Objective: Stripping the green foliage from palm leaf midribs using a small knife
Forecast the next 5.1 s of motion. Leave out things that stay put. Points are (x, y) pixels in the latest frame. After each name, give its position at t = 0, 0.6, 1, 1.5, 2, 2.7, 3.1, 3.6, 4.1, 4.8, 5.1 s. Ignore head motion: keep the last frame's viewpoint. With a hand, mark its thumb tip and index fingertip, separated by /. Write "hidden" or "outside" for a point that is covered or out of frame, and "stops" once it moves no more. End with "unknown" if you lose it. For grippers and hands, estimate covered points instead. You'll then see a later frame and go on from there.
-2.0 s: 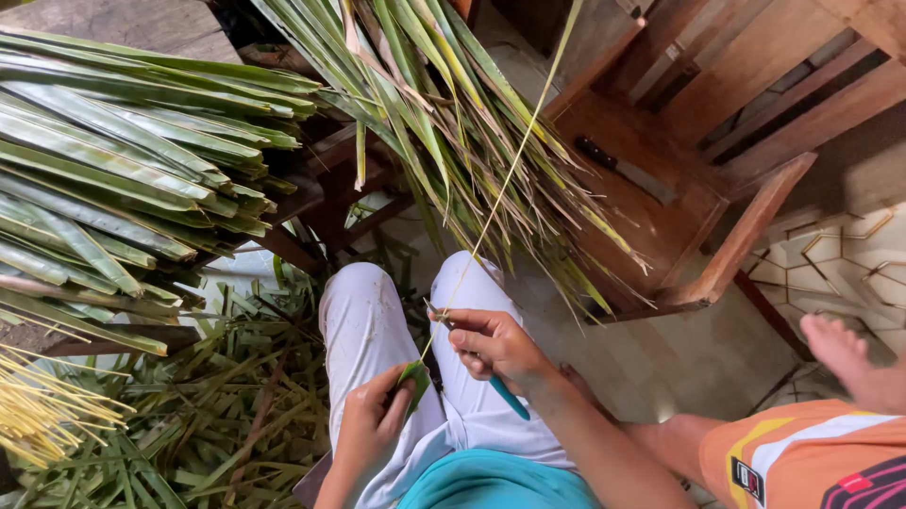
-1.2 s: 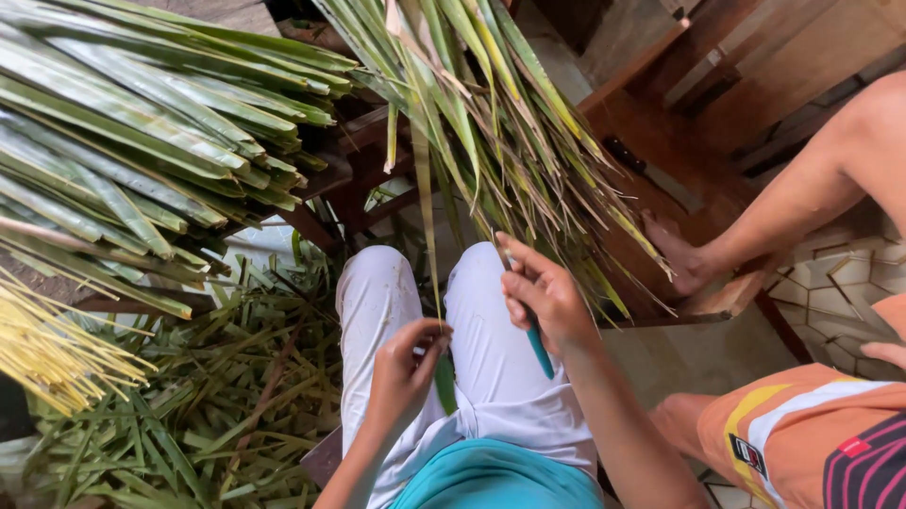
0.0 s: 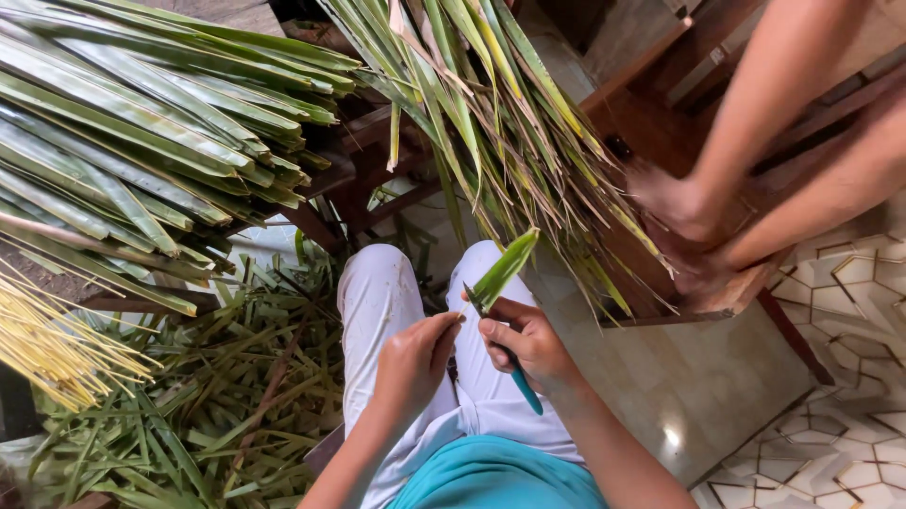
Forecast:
small knife with teal handle: (505, 353) (510, 352) (514, 302) (476, 347) (491, 313) (477, 357) (501, 310) (498, 343) (487, 354) (479, 352) (512, 329)
thin palm midrib with green leaf stub: (456, 322) (445, 344) (421, 356) (438, 322) (425, 354) (436, 309) (435, 337) (440, 330) (442, 318) (435, 313) (442, 328)
left hand: (456, 331)/(459, 312) (443, 354)/(453, 352) (420, 365)/(430, 363) (433, 338)/(444, 328) (424, 371)/(434, 364) (435, 322)/(443, 315) (434, 349)/(447, 353) (439, 341)/(452, 348) (438, 328)/(453, 336) (431, 320)/(446, 329) (437, 337)/(450, 357)
right hand: (481, 321)/(465, 293) (469, 312)/(460, 285) (488, 274)/(489, 238) (450, 324)/(442, 304) (462, 282)/(458, 252) (447, 322)/(440, 293) (482, 275)/(473, 246) (470, 308)/(456, 276) (458, 328)/(441, 300) (452, 331)/(441, 301) (485, 299)/(467, 268)

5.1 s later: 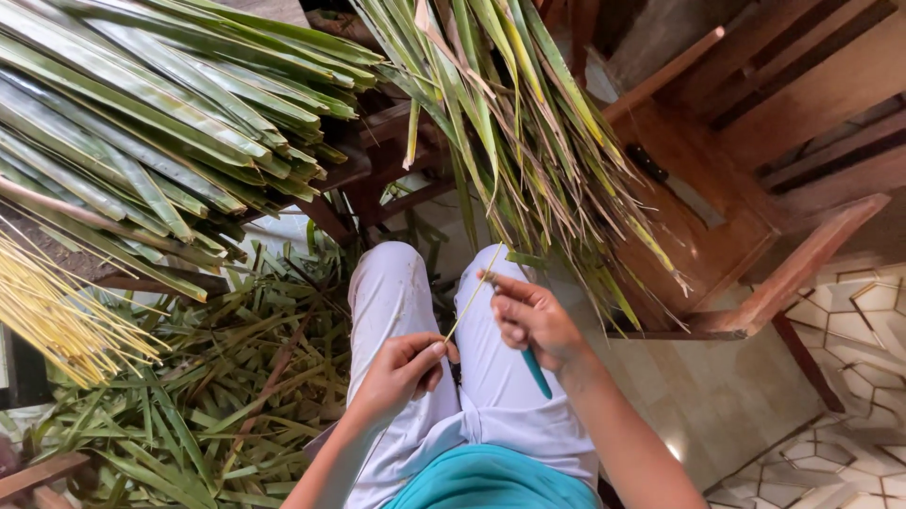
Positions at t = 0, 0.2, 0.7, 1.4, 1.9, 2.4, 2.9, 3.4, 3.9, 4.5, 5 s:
small knife with teal handle: (521, 339) (544, 314) (533, 329) (518, 340) (536, 361) (533, 370) (508, 367) (481, 376) (434, 397) (474, 369) (485, 363)
thin palm midrib with green leaf stub: (450, 334) (440, 336) (449, 336) (100, 269) (20, 207) hidden hidden hidden hidden hidden hidden
long yellow-green palm leaflet: hidden hidden hidden hidden hidden hidden (69, 114) (40, 171) (194, 232) (292, 201) (310, 184)
left hand: (445, 343)/(457, 364) (433, 348)/(448, 363) (440, 353)/(451, 359) (163, 312)/(157, 314) (89, 290)/(107, 276) (201, 208)/(202, 202) (246, 191)/(246, 174) (196, 290)/(187, 284) (405, 427)/(390, 391) (454, 499)/(458, 492) unknown
right hand: (496, 307)/(479, 274) (524, 274)/(514, 245) (512, 291)/(503, 261) (500, 305)/(491, 280) (516, 323)/(508, 299) (515, 332)/(505, 306) (488, 329)/(480, 303) (459, 338)/(449, 312) (393, 388)/(384, 345) (451, 380)/(427, 334) (467, 377)/(449, 328)

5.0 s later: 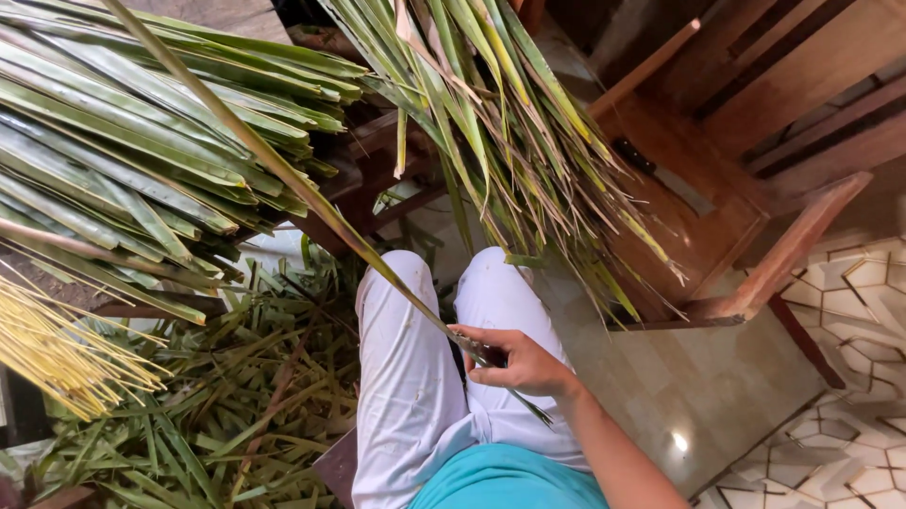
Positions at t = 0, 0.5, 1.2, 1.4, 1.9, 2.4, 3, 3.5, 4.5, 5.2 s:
small knife with teal handle: (488, 359) (505, 364) (469, 372) (476, 378) (472, 383) (469, 379) (472, 381) (481, 415) (482, 400) (505, 356)
long yellow-green palm leaflet: (304, 192) (436, 190) (464, 189) (460, 198) (464, 205) (464, 201) (460, 200) (477, 204) (482, 206) (498, 225)
right hand: (472, 374)/(450, 327) (466, 349)/(473, 290) (438, 340)/(450, 290) (449, 344)/(459, 297) (440, 356)/(446, 314) (436, 356)/(440, 309) (447, 358)/(437, 327) (445, 407)/(427, 356) (451, 391)/(437, 361) (489, 317)/(482, 288)

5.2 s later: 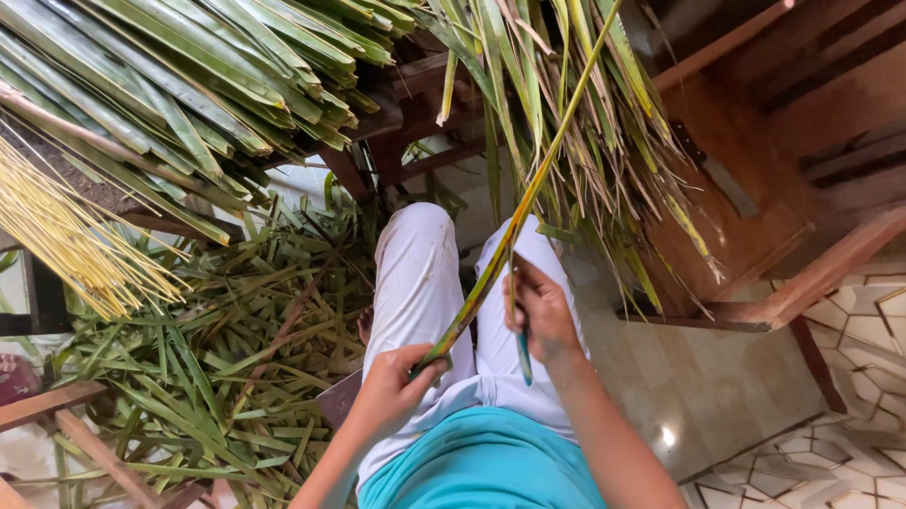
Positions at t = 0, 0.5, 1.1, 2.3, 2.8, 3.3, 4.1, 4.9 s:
small knife with teal handle: (518, 322) (504, 333) (501, 328) (488, 338) (505, 324) (520, 307) (541, 286) (485, 326)
long yellow-green palm leaflet: (535, 187) (541, 188) (549, 189) (507, 231) (482, 265) (453, 292) (415, 300) (398, 271)
left hand: (442, 363)/(441, 375) (431, 335)/(444, 311) (446, 330)/(446, 320) (449, 313)/(458, 278) (436, 320)/(446, 297) (431, 333)/(437, 307) (401, 325)/(407, 329) (411, 270)/(412, 275)
right hand: (509, 281)/(506, 251) (495, 286)/(497, 259) (494, 281)/(498, 251) (481, 290)/(489, 259) (498, 279)/(506, 250) (514, 266)/(523, 232) (542, 238)/(549, 205) (473, 285)/(486, 242)

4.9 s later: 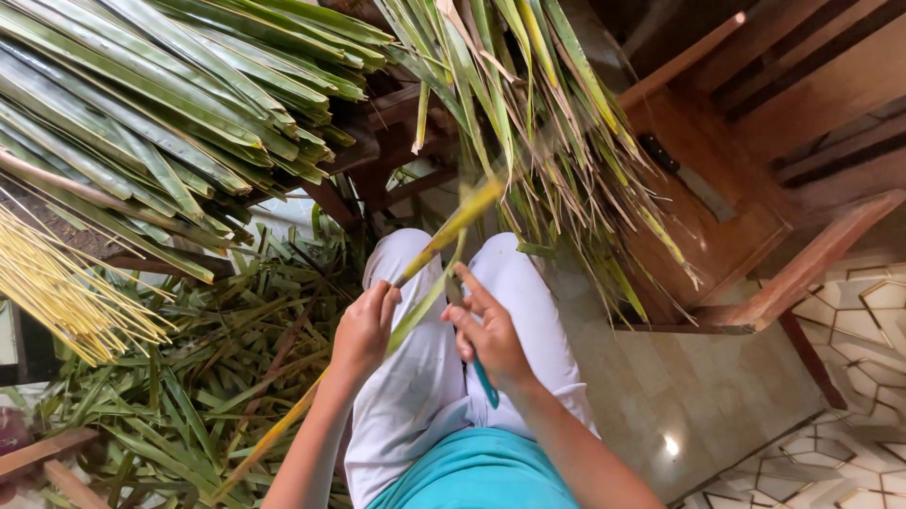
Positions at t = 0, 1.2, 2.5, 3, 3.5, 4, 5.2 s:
small knife with teal handle: (471, 346) (483, 365) (500, 353) (503, 336) (544, 303) (570, 281) (521, 341)
long yellow-green palm leaflet: (382, 297) (418, 343) (434, 337) (442, 330) (399, 377) (391, 342) (436, 325)
left hand: (395, 295)/(398, 300) (447, 332)/(447, 330) (433, 349)/(441, 318) (430, 353)/(444, 317) (388, 397)/(402, 362) (389, 362)/(397, 337) (434, 339)/(448, 322)
right hand: (456, 306)/(467, 263) (456, 326)/(442, 297) (473, 326)/(465, 305) (481, 308)/(472, 271) (523, 266)/(518, 232) (556, 249)/(558, 209) (493, 312)/(484, 262)

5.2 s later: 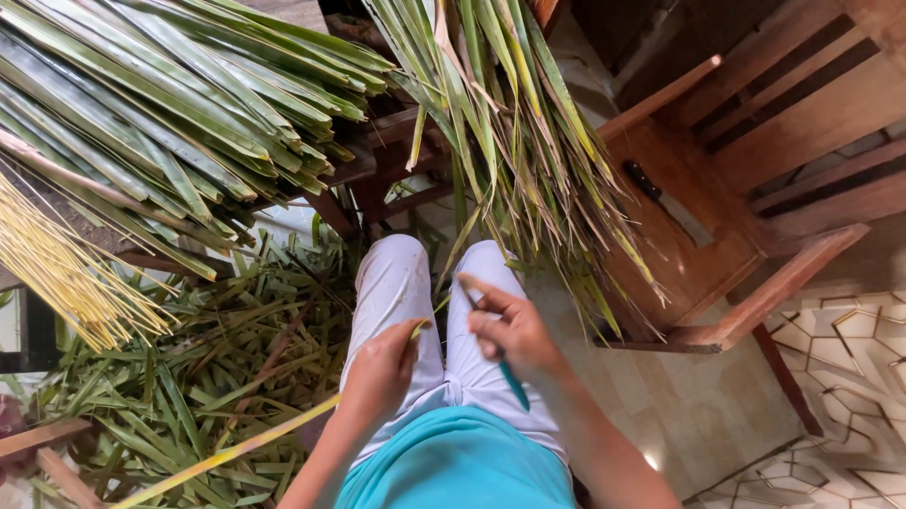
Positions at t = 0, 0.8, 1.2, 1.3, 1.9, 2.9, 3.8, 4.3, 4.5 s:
small knife with teal handle: (494, 348) (504, 348) (475, 369) (475, 370) (473, 373) (475, 367) (499, 338) (478, 358) (483, 358)
long yellow-green palm leaflet: (418, 331) (427, 323) (432, 316) (431, 318) (429, 319) (430, 324) (421, 342) (434, 316) (436, 318)
left hand: (416, 344)/(429, 329) (411, 339)/(417, 299) (418, 333)/(421, 294) (418, 334)/(421, 297) (412, 340)/(417, 300) (416, 341)/(421, 307) (403, 364)/(414, 327) (428, 331)/(438, 309) (428, 339)/(440, 318)
right hand: (469, 320)/(464, 274) (476, 312)/(469, 270) (447, 337)/(433, 301) (449, 337)/(434, 302) (446, 339)/(431, 306) (448, 336)/(434, 300) (477, 305)/(463, 274) (456, 324)/(447, 294) (459, 321)/(449, 291)

